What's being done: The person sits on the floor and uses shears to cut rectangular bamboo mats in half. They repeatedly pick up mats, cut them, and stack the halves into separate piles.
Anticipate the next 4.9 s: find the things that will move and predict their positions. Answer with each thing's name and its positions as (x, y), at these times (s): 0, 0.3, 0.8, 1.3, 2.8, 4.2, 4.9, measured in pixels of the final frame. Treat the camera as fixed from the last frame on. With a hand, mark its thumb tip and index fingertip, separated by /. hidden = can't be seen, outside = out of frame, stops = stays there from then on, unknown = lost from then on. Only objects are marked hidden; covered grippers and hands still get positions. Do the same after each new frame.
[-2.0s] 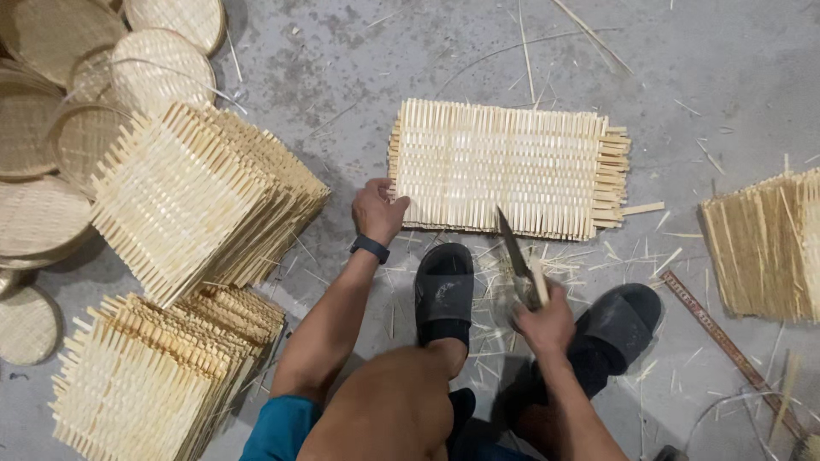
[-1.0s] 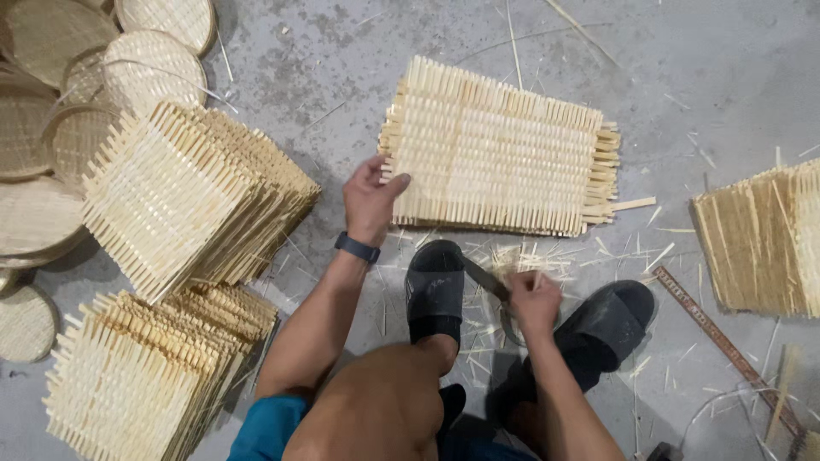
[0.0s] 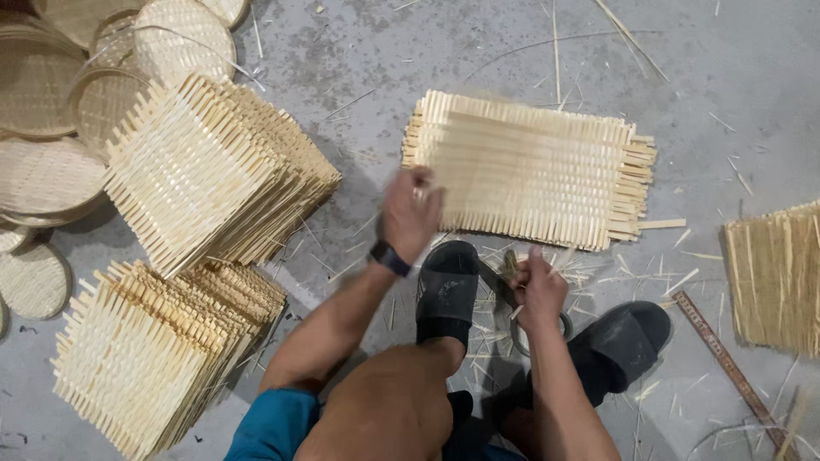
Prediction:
large metal shears: (507, 296) (507, 296) (507, 296) (507, 296) (507, 296) (511, 289) (502, 264)
thin bamboo measuring strip: (545, 262) (582, 294) (584, 256) (582, 248) (425, 193) (445, 185) (441, 185)
woven bamboo mat: (519, 177) (614, 223) (535, 176) (523, 172) (505, 169) (501, 164) (497, 163)
left hand: (440, 191)/(428, 176) (491, 250)/(484, 226) (421, 186)/(407, 174) (427, 192)/(397, 170) (410, 204)/(407, 182) (403, 180)/(401, 166) (406, 182)/(399, 169)
right hand: (536, 249)/(523, 265) (606, 267)/(588, 269) (556, 229)/(563, 231) (547, 224)/(558, 230) (437, 202)/(439, 192) (491, 289)/(483, 294) (479, 266)/(475, 289)

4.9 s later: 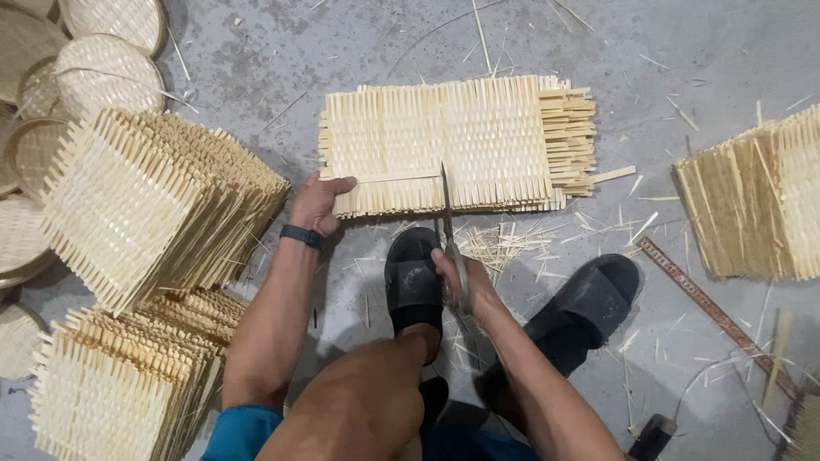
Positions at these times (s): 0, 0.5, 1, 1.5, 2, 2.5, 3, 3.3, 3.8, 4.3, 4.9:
large metal shears: (450, 243) (449, 238) (428, 228) (437, 226) (433, 219) (436, 214) (441, 202) (451, 189) (452, 176) (452, 154) (455, 246)
thin bamboo measuring strip: (382, 177) (380, 173) (367, 157) stops
woven bamboo mat: (438, 145) (436, 142) (416, 137) (416, 137) (422, 139) (434, 147) (438, 146) (441, 142) (436, 143) (434, 144) (337, 145)
left hand: (351, 180)/(343, 168) (351, 179)/(350, 166) (376, 167)/(385, 162) (393, 171)/(393, 167) (397, 174)/(395, 172) (398, 179)/(399, 178) (399, 183)/(402, 180) (400, 180)/(401, 179) (397, 180)/(399, 174) (396, 179)/(399, 172) (356, 197)/(360, 191)
right hand: (434, 250)/(440, 275) (440, 259)/(446, 273) (416, 246)/(424, 261) (423, 232)/(428, 261) (425, 242)/(432, 256) (426, 235)/(433, 254) (425, 219)/(428, 225) (434, 208)/(431, 224) (439, 192)/(429, 201) (442, 163)/(433, 164) (440, 283)/(476, 276)

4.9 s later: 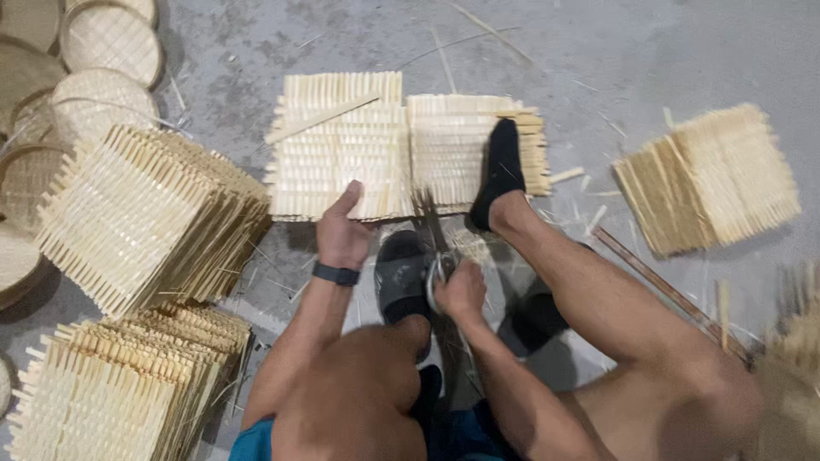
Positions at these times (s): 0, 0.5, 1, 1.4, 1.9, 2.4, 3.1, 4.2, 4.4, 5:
large metal shears: (438, 250) (459, 283) stops
thin bamboo measuring strip: (324, 118) (446, 155) (545, 216) (534, 209) (586, 210) (657, 211) (785, 209) (553, 244) (440, 252) (486, 236)
woven bamboo mat: (340, 146) (434, 225) (471, 217) (488, 132) (464, 134) (638, 108) (749, 164) (762, 184) (762, 184) hidden
woven bamboo mat half: (471, 151) (471, 151) (471, 151) (419, 132) (472, 143) (624, 114) (726, 173) hidden hidden hidden
woven bamboo mat: hidden hidden hidden (373, 157) (373, 157) (373, 157) (373, 157) (373, 157) (438, 166) (451, 175)
left hand: (357, 190)/(358, 188) (417, 256)/(420, 223) (419, 206)/(416, 193) (407, 133)/(408, 150) (435, 147)/(425, 147) (487, 179)/(484, 167) (364, 201)/(365, 200) (347, 208)/(332, 199) (344, 204)/(333, 196) (357, 188)/(325, 171)
right hand: (429, 274)/(460, 269) (474, 227)/(496, 217) (513, 247)/(512, 232) (493, 178)/(489, 179) (469, 172)/(471, 182) (620, 181)/(636, 165) (744, 204)/(744, 209) (540, 248)/(540, 260) (435, 281)/(453, 269) (474, 238)/(480, 254)

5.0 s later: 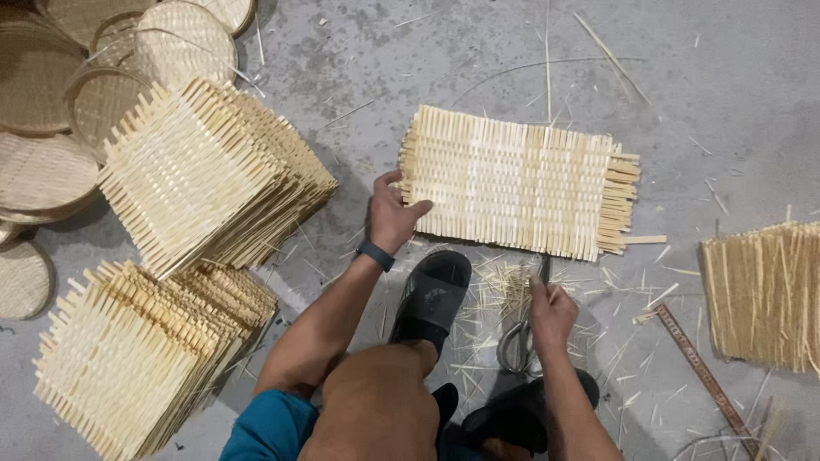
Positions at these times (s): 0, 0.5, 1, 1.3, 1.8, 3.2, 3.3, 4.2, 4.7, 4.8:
large metal shears: (525, 327) (525, 327) (525, 327) (525, 327) (525, 327) (525, 327) (525, 327) (551, 331) (505, 306) (504, 285)
thin bamboo measuring strip: (541, 271) (544, 253) (632, 294) (594, 267) (570, 250) (423, 207) (423, 206) (442, 196) stops
woven bamboo mat: (510, 182) (514, 173) (629, 207) (553, 188) (542, 193) (507, 196) (507, 196) (457, 158) (458, 158) (462, 165)
left hand: (429, 202)/(399, 174) (435, 201)/(424, 183) (482, 246)/(472, 228) (437, 206)/(415, 199) (433, 205)/(406, 191) (413, 219)/(402, 197) (412, 217)/(404, 197) (416, 195)/(409, 177) stops
right hand: (532, 277)/(533, 294) (526, 237)/(521, 247) (617, 269)/(604, 255) (559, 247)/(560, 245) (540, 238)/(548, 245) (450, 212)/(447, 201) (449, 210)/(446, 200) (529, 360)/(547, 348) (493, 313)/(480, 319) (488, 286)/(475, 304)

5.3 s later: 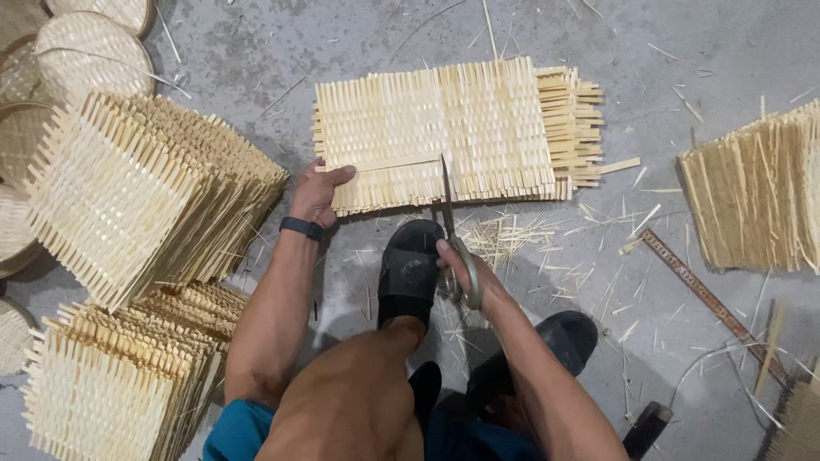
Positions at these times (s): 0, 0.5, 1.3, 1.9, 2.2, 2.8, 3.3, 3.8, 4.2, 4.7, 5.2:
large metal shears: (451, 237) (449, 238) (452, 248) (458, 216) (450, 211) (461, 202) (461, 183) (461, 163) (461, 194) (468, 295) (468, 295)
thin bamboo measuring strip: (382, 163) (379, 162) (400, 162) (400, 162) (400, 162) (400, 162) (400, 162) (400, 162) (400, 162) (400, 162) (540, 297)
woven bamboo mat: (433, 136) (433, 127) (459, 141) (455, 138) (451, 132) (458, 134) (458, 138) (456, 139) (394, 147) (410, 213) (469, 272)
left hand: (351, 167)/(340, 158) (340, 160)/(349, 155) (418, 183)/(424, 177) (414, 186)/(419, 184) (411, 186)/(418, 186) (414, 184)/(416, 177) (418, 185)/(421, 177) (415, 185)/(420, 180) (404, 193)/(410, 182) (392, 280)/(388, 245) (415, 276)/(413, 262)
right hand: (442, 242)/(442, 267) (438, 258)/(447, 274) (441, 245)/(438, 265) (440, 222)/(440, 242) (437, 228)/(441, 241) (444, 218)/(446, 217) (447, 199)/(446, 206) (438, 187)/(444, 192) (448, 213)/(446, 217) (502, 294)/(525, 285) (543, 294)/(537, 276)

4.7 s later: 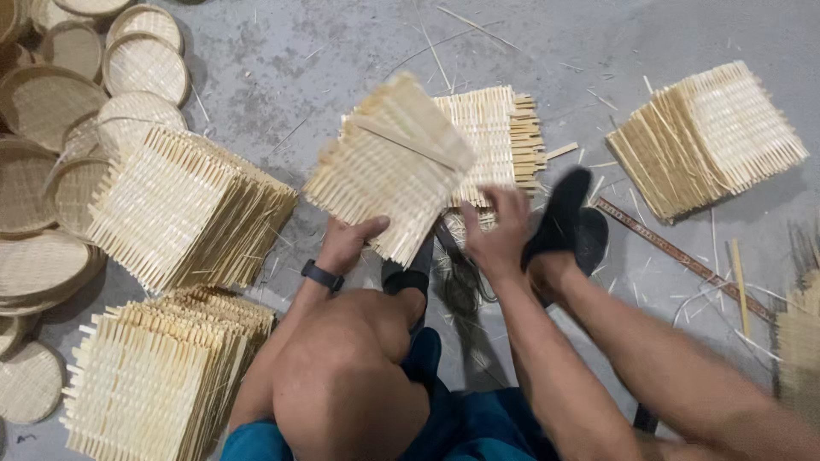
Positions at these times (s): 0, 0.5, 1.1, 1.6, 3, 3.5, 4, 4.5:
thin bamboo measuring strip: (407, 143) (512, 241) (525, 200) (484, 219) (574, 158) outside (783, 139) (742, 152)
woven bamboo mat: (389, 166) (445, 216) (474, 146) (463, 146) (500, 70) (764, 28) (724, 82) (701, 97)
woven bamboo mat half: (487, 141) (487, 141) (422, 146) (470, 143) (531, 66) (743, 35) (725, 86) (695, 102)
left hand: (384, 221)/(378, 198) (403, 223)/(401, 217) (408, 134)/(409, 155) (436, 152)/(417, 147) (440, 95)/(441, 87) (470, 174)/(470, 141) (359, 215)/(355, 187) (339, 218)/(332, 193)
right hand: (468, 210)/(482, 197) (506, 222)/(501, 214) (494, 182)/(492, 182) (477, 182)/(481, 188) (533, 164)/(538, 167) outside (749, 126)/(749, 133) (727, 132)/(736, 143)

